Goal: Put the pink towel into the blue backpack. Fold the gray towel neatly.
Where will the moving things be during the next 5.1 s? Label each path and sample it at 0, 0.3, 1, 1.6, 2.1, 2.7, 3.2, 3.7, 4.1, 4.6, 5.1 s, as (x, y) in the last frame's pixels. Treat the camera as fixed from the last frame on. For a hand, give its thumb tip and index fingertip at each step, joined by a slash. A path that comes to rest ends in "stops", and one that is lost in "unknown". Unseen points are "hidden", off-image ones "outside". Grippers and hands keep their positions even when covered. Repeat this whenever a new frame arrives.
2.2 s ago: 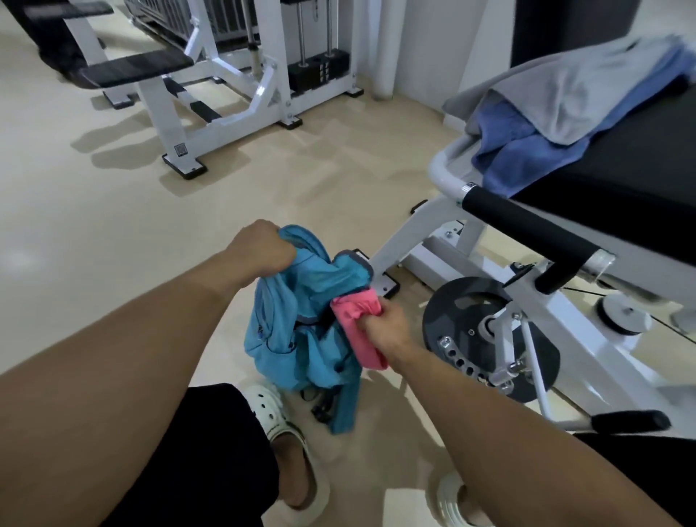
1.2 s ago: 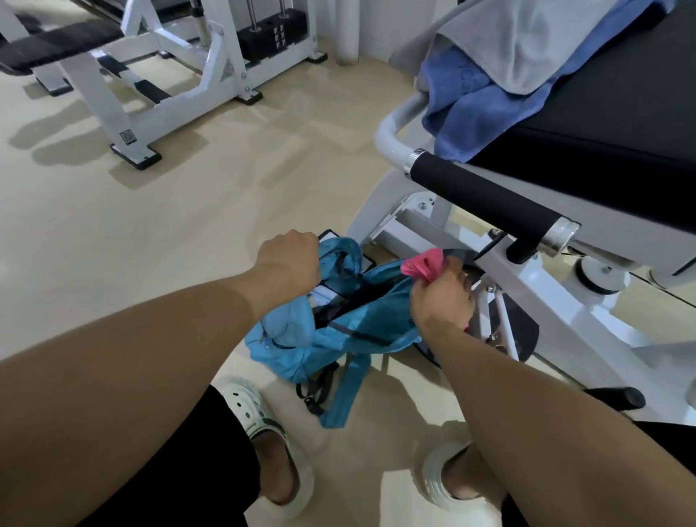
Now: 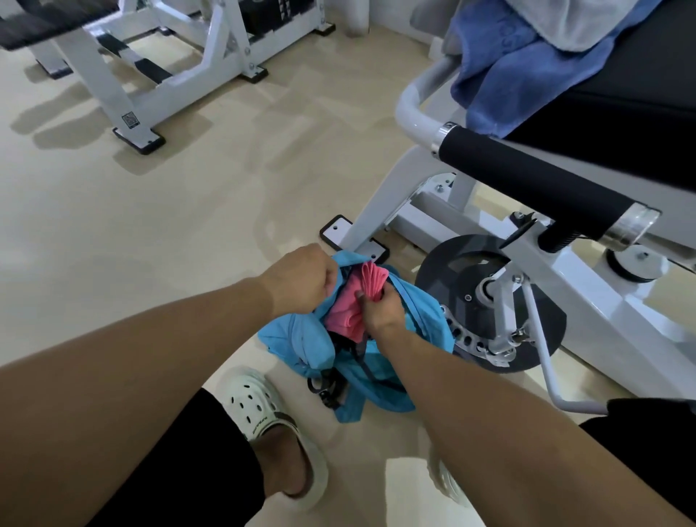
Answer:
pink towel: (352, 304) (344, 317) (347, 305) (341, 316) (341, 316) hidden hidden hidden hidden hidden hidden
blue backpack: (346, 346) (339, 344) (324, 333) (324, 354) (292, 305) (355, 312) (345, 329) (449, 359) stops
gray towel: (571, 20) (571, 20) (571, 20) (571, 20) (571, 20) (571, 20) (571, 20) (571, 20) (571, 20) outside outside
left hand: (313, 281)/(330, 291) (296, 300)/(326, 272) (309, 299)/(346, 259) (300, 269)/(330, 237) (228, 186)/(247, 139) (316, 273)/(337, 246) (338, 282)/(350, 243) (361, 194)/(386, 177) (435, 91)/(447, 50) (513, 82)/(534, 28) (564, 70)/(552, 41)
right hand: (357, 290)/(370, 287) (362, 315)/(368, 308) (339, 321)/(354, 317) (432, 328)/(438, 317) (407, 250)/(402, 249) (446, 269)/(449, 269) (415, 278)/(431, 268) (405, 260)/(393, 235) (576, 54)/(566, 18) (566, 35)/outside unknown

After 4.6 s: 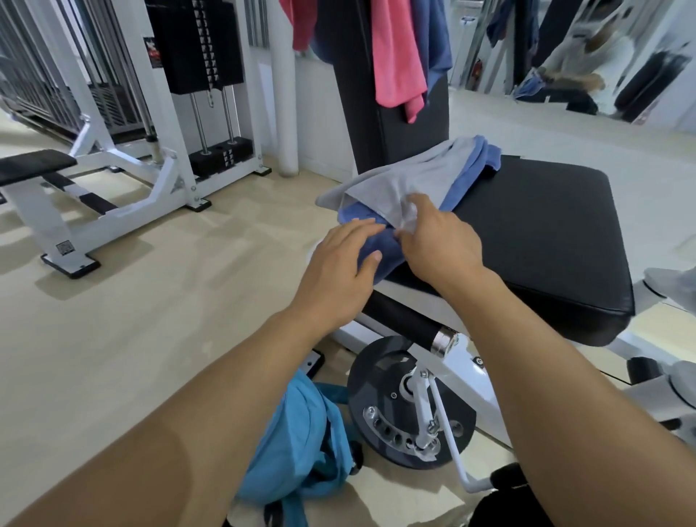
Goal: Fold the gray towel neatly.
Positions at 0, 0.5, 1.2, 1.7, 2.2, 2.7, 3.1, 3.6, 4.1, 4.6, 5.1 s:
gray towel: (405, 183) (422, 180) (406, 246) (404, 234) (402, 253) (413, 257) (392, 240) (387, 237) (364, 263) (280, 313) (250, 462)
blue towel: (383, 241) (383, 241) (383, 241) (383, 241) (383, 241) (484, 179) (439, 212) (486, 239) (569, 216) stops
left hand: (373, 253)/(380, 224) (404, 242)/(397, 224) (380, 281)/(406, 226) (394, 223)/(397, 229) (375, 229)/(371, 240) (419, 258)/(408, 236) (361, 215)/(351, 229) (336, 241)/(333, 256) (335, 263)/(341, 249) (264, 308)/(258, 322) (250, 391)/(226, 378)
right hand: (400, 225)/(414, 203) (557, 132)/(545, 137) (416, 212)/(430, 207) (449, 257)/(425, 221) (456, 239)/(462, 235) (466, 232)/(465, 195) (439, 220)/(455, 197) (555, 199)/(574, 176) (399, 227)/(369, 212) (302, 252)/(321, 255) (272, 331)/(301, 346)

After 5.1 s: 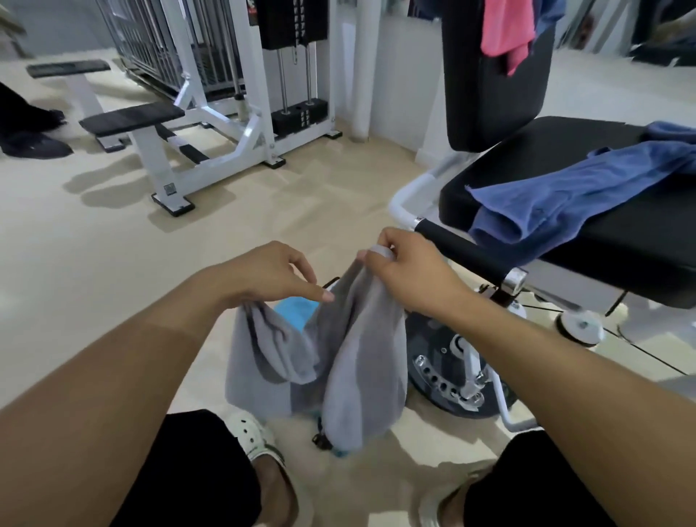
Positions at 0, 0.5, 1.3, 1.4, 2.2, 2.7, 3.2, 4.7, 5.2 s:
gray towel: (332, 353) (374, 310) (480, 290) (483, 279) (467, 282) (467, 265) (453, 275) (480, 299) (455, 291)
left hand: (339, 296)/(318, 286) (367, 239)/(345, 254) (502, 208)/(473, 218) (492, 241)/(459, 235) (484, 220)/(486, 216) (460, 188)/(462, 186) (452, 200)/(467, 200) (491, 215)/(498, 207) (454, 196)/(459, 200)
right hand: (361, 251)/(385, 266) (395, 262)/(418, 280) (549, 196)/(537, 209) (582, 192)/(566, 203) (506, 214)/(499, 205) (493, 221)/(495, 214) (502, 204)/(496, 207) (490, 205)/(497, 216) (460, 253)/(485, 247)

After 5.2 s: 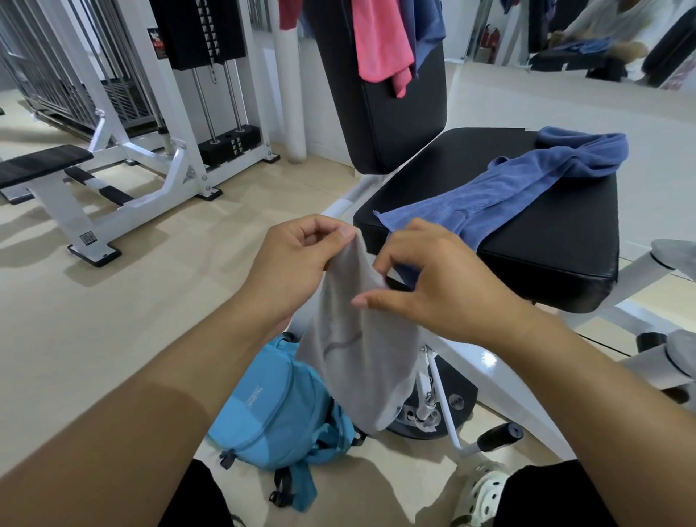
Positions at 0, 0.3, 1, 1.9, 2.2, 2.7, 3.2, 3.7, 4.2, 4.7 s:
gray towel: (359, 337) (320, 336) (250, 298) (354, 337) (386, 341) (375, 333) (414, 315) (408, 308) (384, 363) (390, 341)
left hand: (348, 231)/(354, 236) (296, 207)/(302, 211) (263, 233)/(267, 240) (297, 220)/(303, 224) (301, 209)/(307, 213) (299, 202)/(303, 206) (300, 224)/(306, 230) (305, 225)/(304, 238) (390, 255)/(386, 261) (386, 262)/(397, 268)
right hand: (352, 299)/(381, 285) (349, 341)/(365, 329) (366, 327)/(368, 317) (386, 368)/(422, 347) (408, 357)/(463, 336) (428, 330)/(478, 330) (494, 234)/(530, 240) (496, 235)/(515, 240) (410, 305)/(403, 279) (402, 281)/(411, 281)

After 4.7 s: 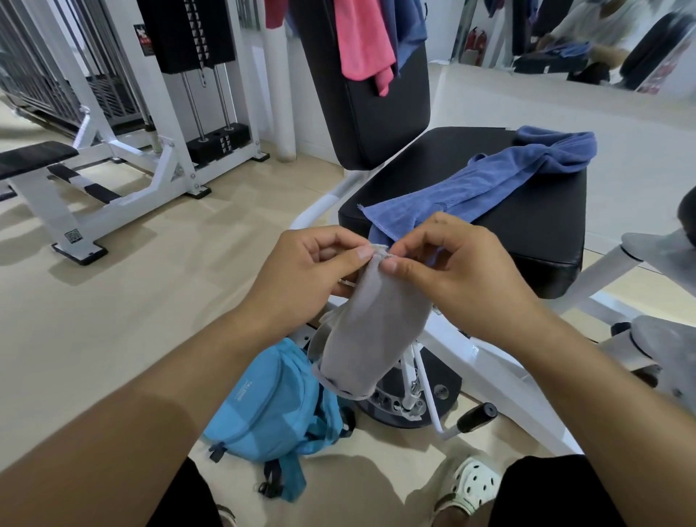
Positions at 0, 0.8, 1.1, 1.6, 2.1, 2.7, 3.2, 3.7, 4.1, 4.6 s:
gray towel: (370, 324) (337, 309) (347, 311) (346, 323) (339, 324) (403, 302) (375, 282) (328, 296) stops
left hand: (366, 250)/(376, 255) (321, 224)/(313, 229) (315, 234)/(312, 239) (327, 235)/(320, 240) (358, 255)/(352, 254) (343, 351)/(353, 322) (292, 265)/(295, 245) (309, 255)/(303, 232) (307, 262)/(310, 262) (268, 262)/(290, 240)
right hand: (380, 267)/(389, 266) (383, 305)/(408, 295) (398, 262)/(411, 244) (401, 300)/(379, 265) (356, 260)/(368, 272) (455, 178)/(445, 198) (444, 190)/(443, 195) (341, 275)/(352, 269) (337, 280)/(351, 272) (348, 277)/(356, 270)

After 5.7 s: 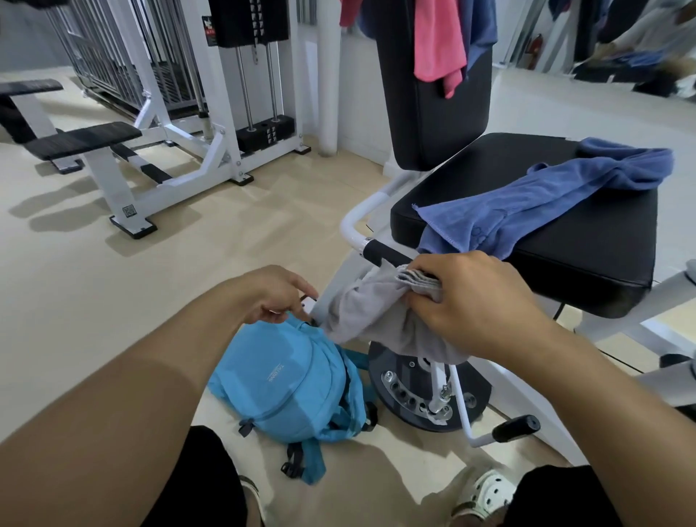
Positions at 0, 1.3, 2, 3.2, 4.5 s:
gray towel: (386, 313) (413, 293) (396, 375) (423, 315) (368, 323)
left hand: (298, 318)/(315, 301) (297, 274)/(297, 246) (409, 352)/(405, 330) (343, 352)/(343, 345) (363, 272)/(379, 265)
right hand: (413, 288)/(415, 284) (447, 227)/(463, 247) (401, 322)/(429, 290) (478, 209)/(482, 229) (386, 290)/(377, 269)

